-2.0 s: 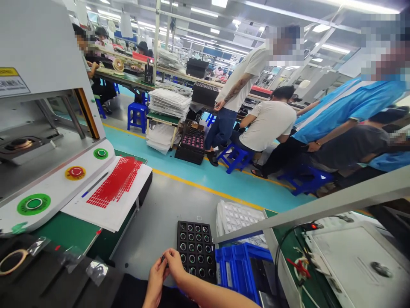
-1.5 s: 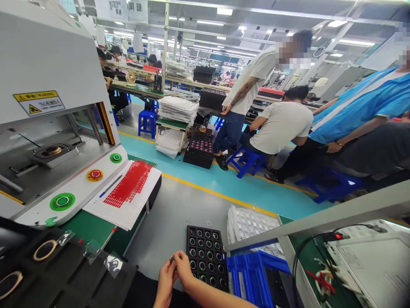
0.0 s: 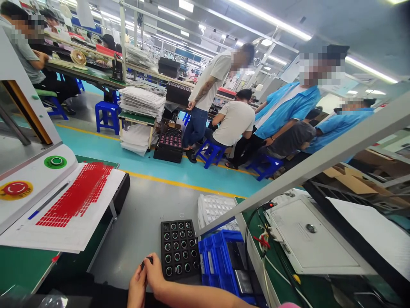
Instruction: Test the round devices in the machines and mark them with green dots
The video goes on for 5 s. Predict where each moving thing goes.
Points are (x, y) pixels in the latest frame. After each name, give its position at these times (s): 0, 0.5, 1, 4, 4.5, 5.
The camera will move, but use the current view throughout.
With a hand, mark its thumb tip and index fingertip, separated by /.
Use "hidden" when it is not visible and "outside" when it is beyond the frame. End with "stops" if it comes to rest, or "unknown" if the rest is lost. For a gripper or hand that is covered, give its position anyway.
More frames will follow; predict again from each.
round gold-rimmed smartwatch: (147, 261) (146, 262) (145, 264) outside hidden hidden
left hand: (149, 264)/(149, 262) (148, 263)/(148, 262) (147, 268)/(149, 267) outside unknown

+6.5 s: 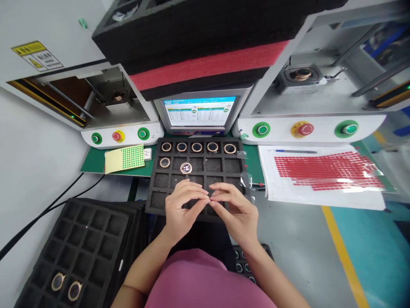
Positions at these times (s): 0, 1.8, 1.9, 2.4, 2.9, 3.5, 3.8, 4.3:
round gold-rimmed smartwatch: (58, 281) hidden (106, 228) (209, 215) (210, 210) (195, 200) (199, 202) (213, 213)
small red sticker: (210, 200) hidden (230, 199) (227, 191) (247, 200) (266, 208) (264, 204) (280, 213)
right hand: (211, 200)/(209, 201) (234, 213)/(238, 212) (228, 212)/(231, 203) (215, 213)/(227, 193) (218, 215)/(232, 200) (256, 220)/(266, 210) (251, 217)/(263, 207) (262, 223)/(278, 217)

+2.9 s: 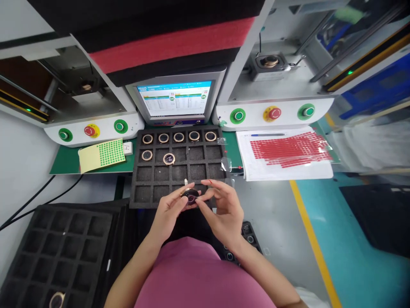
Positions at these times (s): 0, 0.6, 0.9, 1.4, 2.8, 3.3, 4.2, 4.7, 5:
round gold-rimmed smartwatch: (190, 196) (177, 189) (182, 191) (192, 202) (200, 207) (203, 205) (206, 206) (215, 211) (220, 216)
small red sticker: (226, 182) (243, 188) (242, 186) (252, 189) (208, 220) (212, 220) (214, 221) (216, 215) (219, 215)
left hand: (190, 196)/(194, 184) (175, 187)/(178, 178) (179, 189)/(183, 179) (191, 199)/(192, 193) (195, 205)/(212, 188) (208, 220)/(211, 185) (213, 225)/(214, 189) (211, 215)/(227, 200) (217, 219)/(230, 226)
right hand: (199, 200)/(209, 183) (235, 200)/(243, 191) (231, 199)/(241, 188) (237, 200)/(250, 192) (207, 217)/(209, 225) (212, 217)/(217, 225) (214, 216)/(222, 228) (226, 216)/(220, 193) (222, 216)/(214, 213)

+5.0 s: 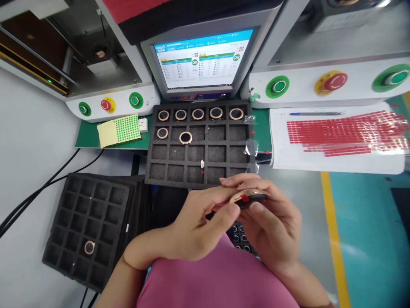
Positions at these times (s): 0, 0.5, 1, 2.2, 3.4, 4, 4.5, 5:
round gold-rimmed smartwatch: (185, 138) (185, 138) (185, 138) (185, 138) (182, 111) stops
round gold-rimmed smartwatch: (250, 198) (255, 203) (247, 197) (239, 190) (204, 108) stops
round gold-rimmed smartwatch: (101, 53) (101, 53) (101, 53) (101, 53) (101, 53) (101, 53) (88, 47) (72, 40)
small red sticker: (245, 198) (256, 202) hidden (243, 190) hidden hidden hidden hidden
left hand: (244, 202)/(256, 211) (244, 210)/(253, 208) (240, 203)/(251, 193) (236, 197)/(242, 187) (185, 111)/(183, 105) (105, 65)/(104, 63) unknown
right hand: (249, 199)/(239, 195) (257, 201)/(251, 197) (250, 193)/(249, 195) (263, 196)/(244, 187) (203, 97)/(205, 101) (286, 67)/(287, 65) unknown

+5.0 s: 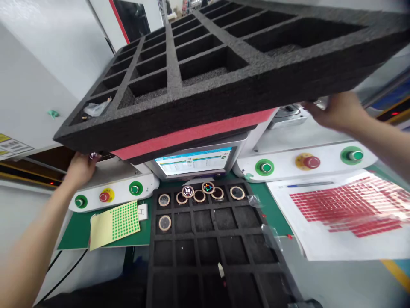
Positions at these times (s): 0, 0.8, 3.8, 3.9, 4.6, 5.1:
round gold-rimmed smartwatch: (188, 192) (189, 193) (104, 157) stops
round gold-rimmed smartwatch: (208, 187) (207, 188) (282, 115) stops
round gold-rimmed smartwatch: (94, 156) (183, 240) (183, 240) (183, 240) (185, 239) outside
left hand: (97, 151)/(98, 154) (188, 200)/(188, 192) (108, 168)/(105, 161) (115, 189)/(116, 180) (182, 245)/(188, 238) outside
right hand: (300, 104)/(311, 105) (207, 195)/(205, 184) (278, 124)/(281, 137) (246, 162)/(257, 171) (197, 194)/(203, 191) unknown

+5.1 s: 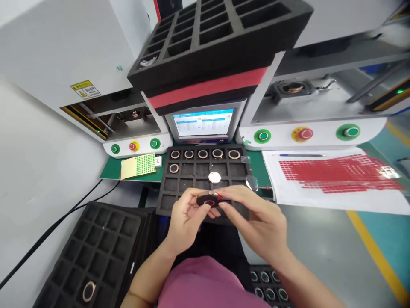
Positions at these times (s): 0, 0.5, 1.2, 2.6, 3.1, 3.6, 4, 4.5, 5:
round gold-rimmed smartwatch: (208, 200) (219, 227) (218, 229) (224, 231) (223, 229) (223, 212) (187, 173) (184, 175) (183, 173)
round gold-rimmed smartwatch: (215, 177) (215, 177) (215, 177) (215, 177) (215, 177) (215, 177) (215, 177) (211, 176) (215, 197)
left hand: (212, 203)/(211, 197) (217, 234)/(225, 220) (213, 236)/(223, 223) (222, 238)/(232, 224) (219, 234)/(229, 220) (223, 222)/(228, 208) (188, 175)/(187, 175) (187, 175)/(185, 176) (216, 201)/(209, 194)
right hand: (222, 202)/(216, 198) (232, 227)/(236, 232) (230, 234)/(233, 240) (242, 233)/(243, 242) (238, 230)/(235, 233) (239, 215)/(234, 215) (227, 188)/(225, 185) (207, 180)/(212, 163) (223, 205)/(240, 173)

